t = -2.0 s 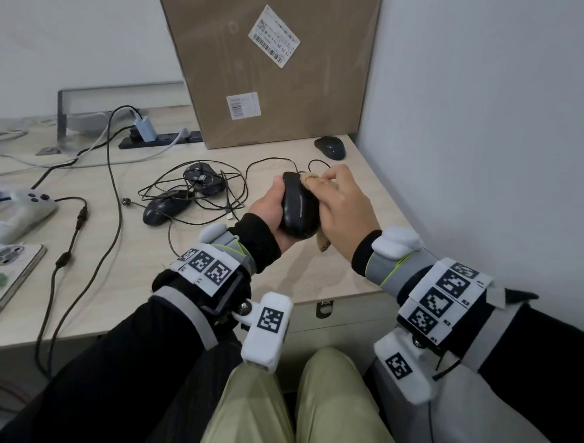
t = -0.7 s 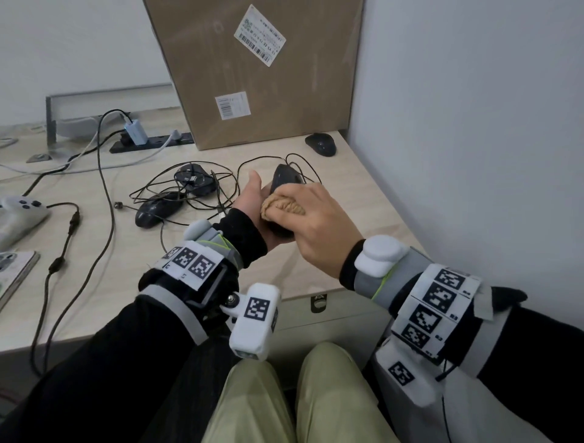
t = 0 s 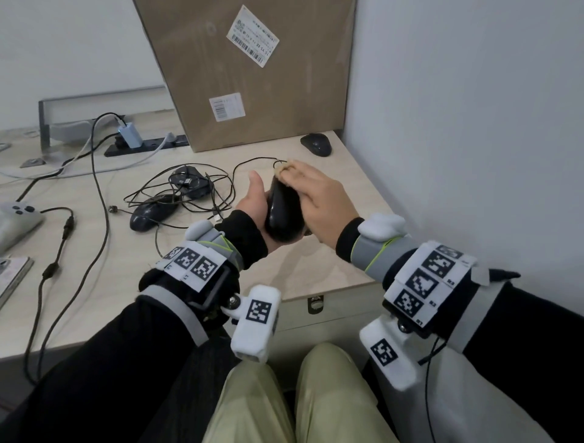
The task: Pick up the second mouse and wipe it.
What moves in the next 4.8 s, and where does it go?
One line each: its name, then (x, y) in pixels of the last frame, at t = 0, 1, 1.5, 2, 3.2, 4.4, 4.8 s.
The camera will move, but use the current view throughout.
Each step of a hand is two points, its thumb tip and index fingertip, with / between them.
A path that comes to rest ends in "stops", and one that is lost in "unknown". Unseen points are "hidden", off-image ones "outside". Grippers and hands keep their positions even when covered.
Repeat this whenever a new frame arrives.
black wired mouse: (284, 210) (287, 213) (276, 208) (262, 201) (282, 207) (258, 199) (284, 223)
tan woven cloth: (284, 170) (310, 225) (297, 223) (279, 202) (300, 218) (306, 230) (310, 225)
left hand: (253, 169)/(297, 181) (279, 195)/(293, 202) (274, 195)/(286, 199) (258, 180)/(274, 189) (245, 191)/(282, 200) (223, 169)/(268, 178) (258, 182)/(297, 198)
right hand: (301, 191)/(279, 175) (316, 207)/(294, 190) (314, 226)/(281, 206) (305, 227)/(277, 207) (305, 258)/(270, 236) (328, 221)/(295, 198) (320, 209)/(285, 187)

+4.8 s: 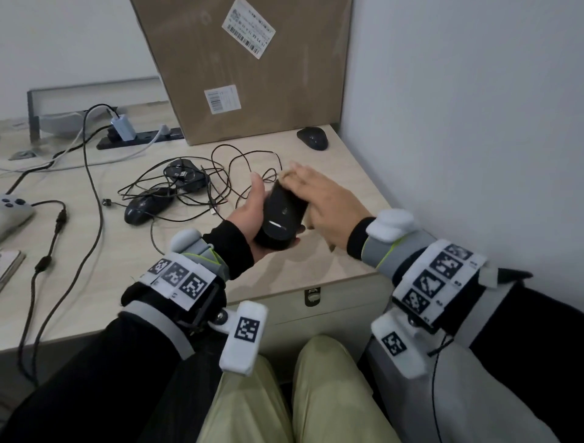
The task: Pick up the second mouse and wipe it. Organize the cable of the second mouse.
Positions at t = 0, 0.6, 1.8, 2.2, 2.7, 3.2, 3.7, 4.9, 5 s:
black wired mouse: (281, 216) (286, 208) (225, 190) (258, 197) (312, 246) stops
tan woven cloth: (308, 217) (306, 227) (392, 188) (435, 186) (418, 201) (384, 225) (394, 216) (408, 209) (411, 201)
left hand: (255, 174)/(294, 191) (281, 179)/(287, 189) (211, 143)/(229, 155) (238, 156)/(257, 165) (288, 210)/(296, 214) (312, 164)/(333, 191) (264, 151)/(286, 158) (247, 162)/(258, 168) (241, 165)/(254, 170)
right hand: (317, 201)/(283, 179) (303, 204)/(298, 169) (385, 106)/(384, 148) (445, 104)/(438, 141) (418, 131)/(412, 163) (365, 156)/(365, 191) (366, 140)/(377, 186) (389, 144)/(393, 178) (397, 135)/(401, 173)

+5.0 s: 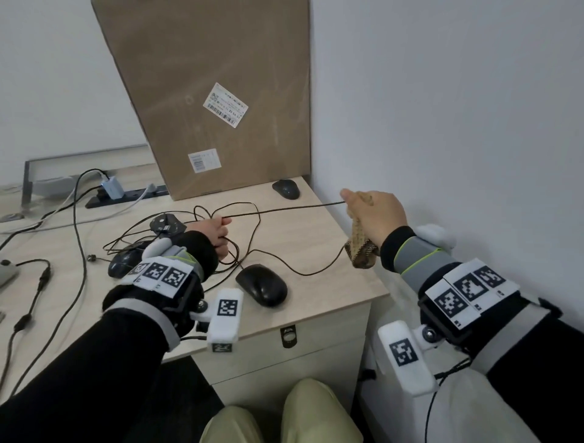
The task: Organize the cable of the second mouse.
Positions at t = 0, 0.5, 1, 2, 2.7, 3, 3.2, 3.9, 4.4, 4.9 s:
tan woven cloth: (361, 240) (319, 265) (361, 259) (325, 265) (347, 232) (322, 242) (321, 260) (349, 248) (337, 266) (341, 257)
left hand: (217, 218)/(228, 221) (285, 192)/(300, 217) (205, 203)/(214, 203) (283, 217)/(293, 217) (238, 198)/(246, 203) (286, 191)/(296, 213) (284, 195)/(292, 206) (255, 204)/(259, 215) (296, 220)/(298, 229) (258, 217)/(266, 218)
right hand: (343, 188)/(351, 217) (284, 214)/(301, 237) (335, 216)/(350, 239) (288, 226)/(305, 238) (326, 190)/(336, 205) (294, 194)/(305, 209) (282, 217)/(286, 220) (328, 205)/(337, 219) (298, 222)/(315, 228) (318, 226)/(321, 228)

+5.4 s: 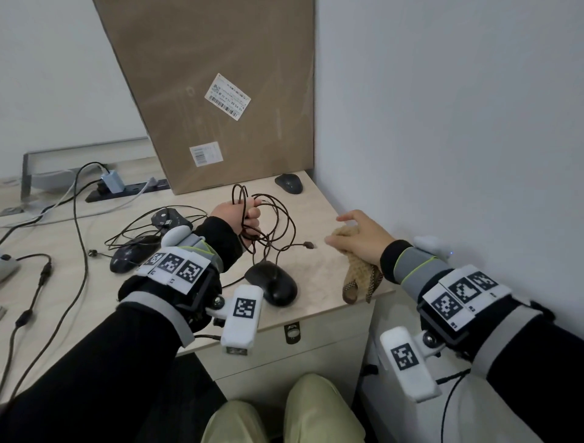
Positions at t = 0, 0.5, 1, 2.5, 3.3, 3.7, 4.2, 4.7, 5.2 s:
tan woven cloth: (360, 274) (337, 277) (326, 244) (343, 227) (339, 237) (359, 263) (346, 259) (336, 269) (326, 259)
left hand: (252, 203)/(257, 202) (255, 199)/(261, 196) (255, 189)/(264, 186) (249, 213)/(243, 219) (332, 181)/(332, 201) (259, 166)/(275, 179) (320, 203)/(325, 222) (306, 196)/(321, 206) (310, 214)/(318, 219)
right hand: (324, 239)/(335, 223) (298, 255)/(295, 237) (312, 187)/(323, 188) (347, 195)/(339, 192) (324, 199)/(335, 187) (333, 235)/(336, 245) (325, 227)/(324, 235) (314, 228)/(317, 230) (309, 222)/(308, 232)

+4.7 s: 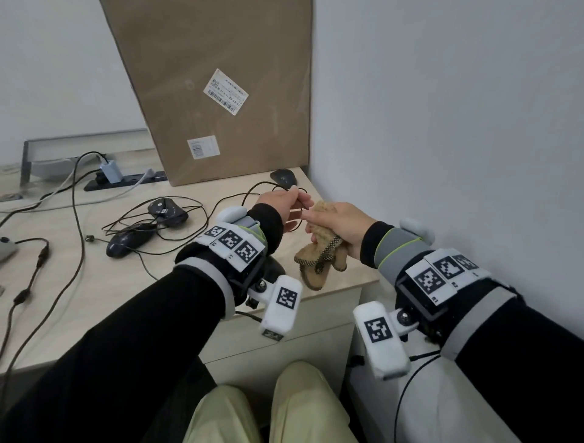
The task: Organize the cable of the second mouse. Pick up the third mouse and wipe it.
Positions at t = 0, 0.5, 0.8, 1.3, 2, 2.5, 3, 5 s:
black wired mouse: (273, 270) (273, 270) (273, 270) (273, 270) (273, 270) (261, 271) (288, 247) hidden
tan woven cloth: (321, 256) (313, 246) (332, 242) (303, 245) (320, 245) (315, 251) (315, 275) (199, 220)
glossy dark gray wired mouse: (168, 212) (168, 212) (168, 212) (168, 212) (168, 212) (168, 212) (168, 212) (171, 199)
left hand: (296, 187)/(309, 197) (300, 204)/(306, 208) (284, 202)/(294, 204) (298, 207)/(298, 209) (288, 203)/(290, 207) (245, 253)/(244, 256) (279, 236)/(281, 235) (163, 209)/(168, 212)
right hand: (302, 216)/(305, 218) (298, 212)/(297, 221) (330, 195)/(338, 206) (292, 207)/(283, 209) (300, 204)/(305, 219) (290, 217)/(302, 218) (289, 250)/(300, 243) (163, 206)/(190, 209)

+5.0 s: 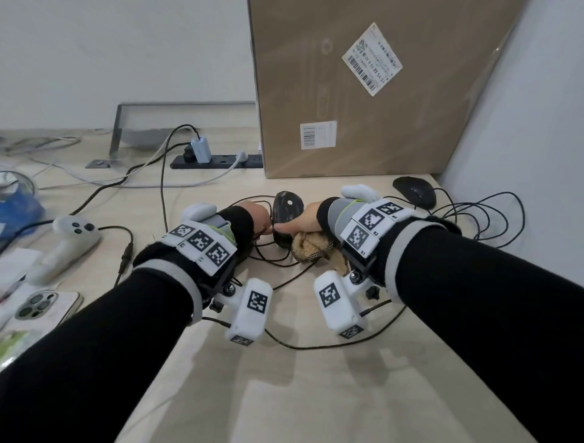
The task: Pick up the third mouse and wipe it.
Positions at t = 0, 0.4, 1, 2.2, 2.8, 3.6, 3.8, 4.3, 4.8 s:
tan woven cloth: (315, 247) (318, 248) (398, 170) (489, 358) (498, 311) (447, 289) (441, 307) (439, 293) (444, 294)
glossy dark gray wired mouse: (287, 216) (302, 210) (435, 87) (496, 328) (477, 383) (435, 333) (422, 312) (426, 321) (433, 345)
left hand: (267, 220)/(275, 226) (263, 217)/(270, 206) (277, 203)/(283, 207) (478, 277)/(458, 317) (449, 289)/(467, 312) (399, 291)/(422, 298) (387, 274)/(414, 276) (394, 275)/(422, 284) (388, 275)/(433, 292)
right hand: (275, 223)/(301, 225) (285, 221)/(305, 223) (374, 102)/(394, 111) (428, 313)/(447, 252) (493, 246)/(481, 245) (447, 271)/(436, 245) (453, 277)/(443, 249) (452, 292)/(437, 262) (454, 288)/(439, 268)

